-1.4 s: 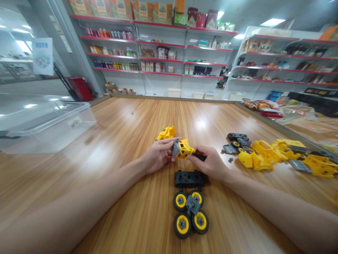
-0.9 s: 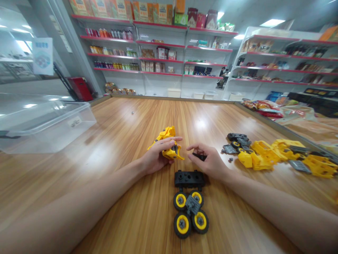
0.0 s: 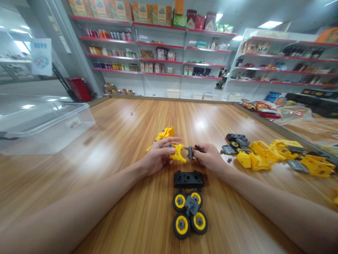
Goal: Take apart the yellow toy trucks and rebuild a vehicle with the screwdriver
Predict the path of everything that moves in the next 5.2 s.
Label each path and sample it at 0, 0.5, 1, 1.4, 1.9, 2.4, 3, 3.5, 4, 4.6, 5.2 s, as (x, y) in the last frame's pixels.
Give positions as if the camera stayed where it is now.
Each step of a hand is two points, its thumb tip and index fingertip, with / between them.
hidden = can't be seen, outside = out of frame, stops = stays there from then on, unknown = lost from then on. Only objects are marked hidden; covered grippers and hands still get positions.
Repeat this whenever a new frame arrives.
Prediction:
yellow toy truck cab: (177, 153) (176, 160) (174, 155) (175, 155) (176, 155) (175, 155) (175, 155) (175, 155) (177, 153) (189, 145) (195, 138)
black screwdriver: (199, 149) (199, 149) (196, 147) (198, 149) (198, 151) (208, 156) (204, 162) (199, 170) (199, 168) (202, 153) (208, 150)
gray toy seat insert: (190, 152) (189, 150) (187, 149) (187, 153) (188, 155) (209, 165) (216, 204) (213, 209) stops
gray toy cab roof plate: (171, 146) hidden hidden hidden hidden hidden hidden hidden hidden (180, 144) (185, 138)
left hand: (176, 151)/(182, 141) (178, 154)/(187, 150) (174, 145)/(183, 145) (174, 146)/(184, 146) (175, 147)/(185, 146) (175, 146)/(184, 144) (175, 147)/(184, 144) (175, 147)/(184, 143) (174, 148)/(184, 142) (176, 147)/(179, 139) (181, 152)/(183, 140)
right hand: (189, 152)/(191, 156) (189, 150)/(189, 149) (193, 149)/(189, 147) (190, 150)/(189, 149) (190, 150)/(188, 151) (207, 160)/(207, 162) (219, 187)/(216, 191) (204, 173)/(205, 177) (199, 170)/(201, 172) (190, 149)/(191, 152) (196, 146)/(196, 147)

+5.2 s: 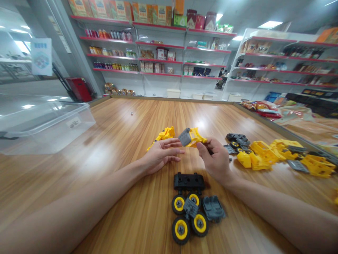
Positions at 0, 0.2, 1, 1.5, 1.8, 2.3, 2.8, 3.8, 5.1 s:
yellow toy truck cab: (195, 138) (183, 147) (179, 157) (177, 157) (175, 159) (182, 146) (180, 150) (179, 149) (176, 146)
black screwdriver: (209, 150) (199, 154) (200, 151) (197, 156) (196, 159) (197, 152) (197, 156) (198, 156) (200, 154)
gray toy cab roof plate: (185, 138) (175, 149) (179, 146) (180, 147) (180, 147) (181, 147) (180, 151) (179, 149) (177, 147)
left hand: (181, 152)/(183, 140) (184, 157)/(183, 136) (183, 149)/(185, 143) (179, 145)/(185, 153) (179, 145)/(184, 155) (174, 140)/(183, 151) (180, 146)/(179, 156) (179, 146)/(180, 155) (177, 142)/(180, 150)
right hand: (197, 146)/(196, 147) (189, 150)/(191, 155) (191, 150)/(188, 153) (189, 154)/(186, 158) (187, 158)/(184, 160) (190, 151)/(189, 160) (189, 156)/(189, 161) (191, 154)/(190, 159) (191, 155)/(191, 157)

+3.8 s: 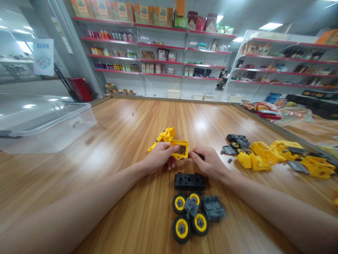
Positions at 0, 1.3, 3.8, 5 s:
yellow toy truck cab: (180, 149) (177, 146) (178, 148) (170, 155)
gray toy cab roof plate: (180, 150) (178, 147) hidden (191, 156)
left hand: (180, 146)/(180, 155) (178, 143)/(181, 150) (180, 152)/(183, 143) (181, 156)/(179, 156)

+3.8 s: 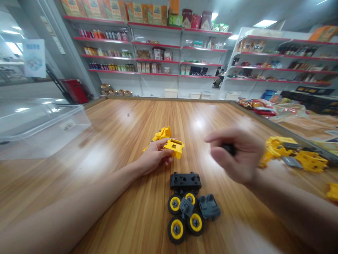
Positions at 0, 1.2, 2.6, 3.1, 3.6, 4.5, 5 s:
yellow toy truck cab: (174, 147) (166, 155) (177, 148) (176, 148) (154, 185) (160, 200) (160, 200)
black screwdriver: hidden (200, 158) (197, 152) (198, 153) (198, 152) stops
gray toy cab roof plate: hidden (187, 156) (187, 207) stops
left hand: (176, 152)/(178, 142) (177, 156)/(175, 156) (178, 154)/(176, 150) (173, 154)/(173, 152) (143, 171)/(151, 181) (159, 171)/(161, 175) (166, 144)/(165, 137)

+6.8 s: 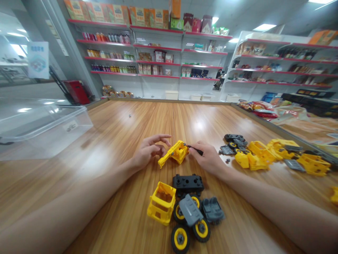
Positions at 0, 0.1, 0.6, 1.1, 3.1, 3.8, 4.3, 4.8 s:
yellow toy crane arm assembly: (175, 152) (174, 154) (176, 161) (177, 163) (180, 164) stops
left hand: (163, 150)/(173, 138) (168, 150)/(175, 139) (174, 155)/(181, 149) (175, 157)/(185, 150) (180, 162)/(184, 148) stops

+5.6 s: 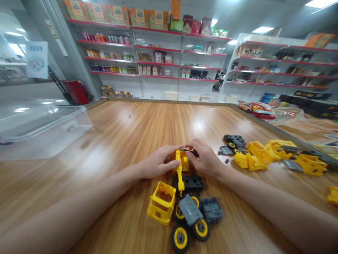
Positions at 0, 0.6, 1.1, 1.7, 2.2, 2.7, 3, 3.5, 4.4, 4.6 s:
black screwdriver: (193, 152) (193, 152) (192, 153) (194, 178) (197, 172) (198, 167) (197, 168) (195, 168) stops
left hand: (180, 163)/(185, 147) (180, 163)/(183, 148) (180, 163)/(185, 147) (179, 164)/(184, 147) (173, 169)/(187, 164) (176, 168)/(186, 163) (175, 167)/(187, 160) (176, 171)/(187, 158) stops
right hand: (189, 152)/(186, 151) (189, 152)/(187, 155) (186, 152)/(182, 150) (194, 186)/(191, 186) (193, 178)/(191, 180) (191, 172)/(187, 172) (189, 171)/(188, 174) (187, 172)/(187, 173) stops

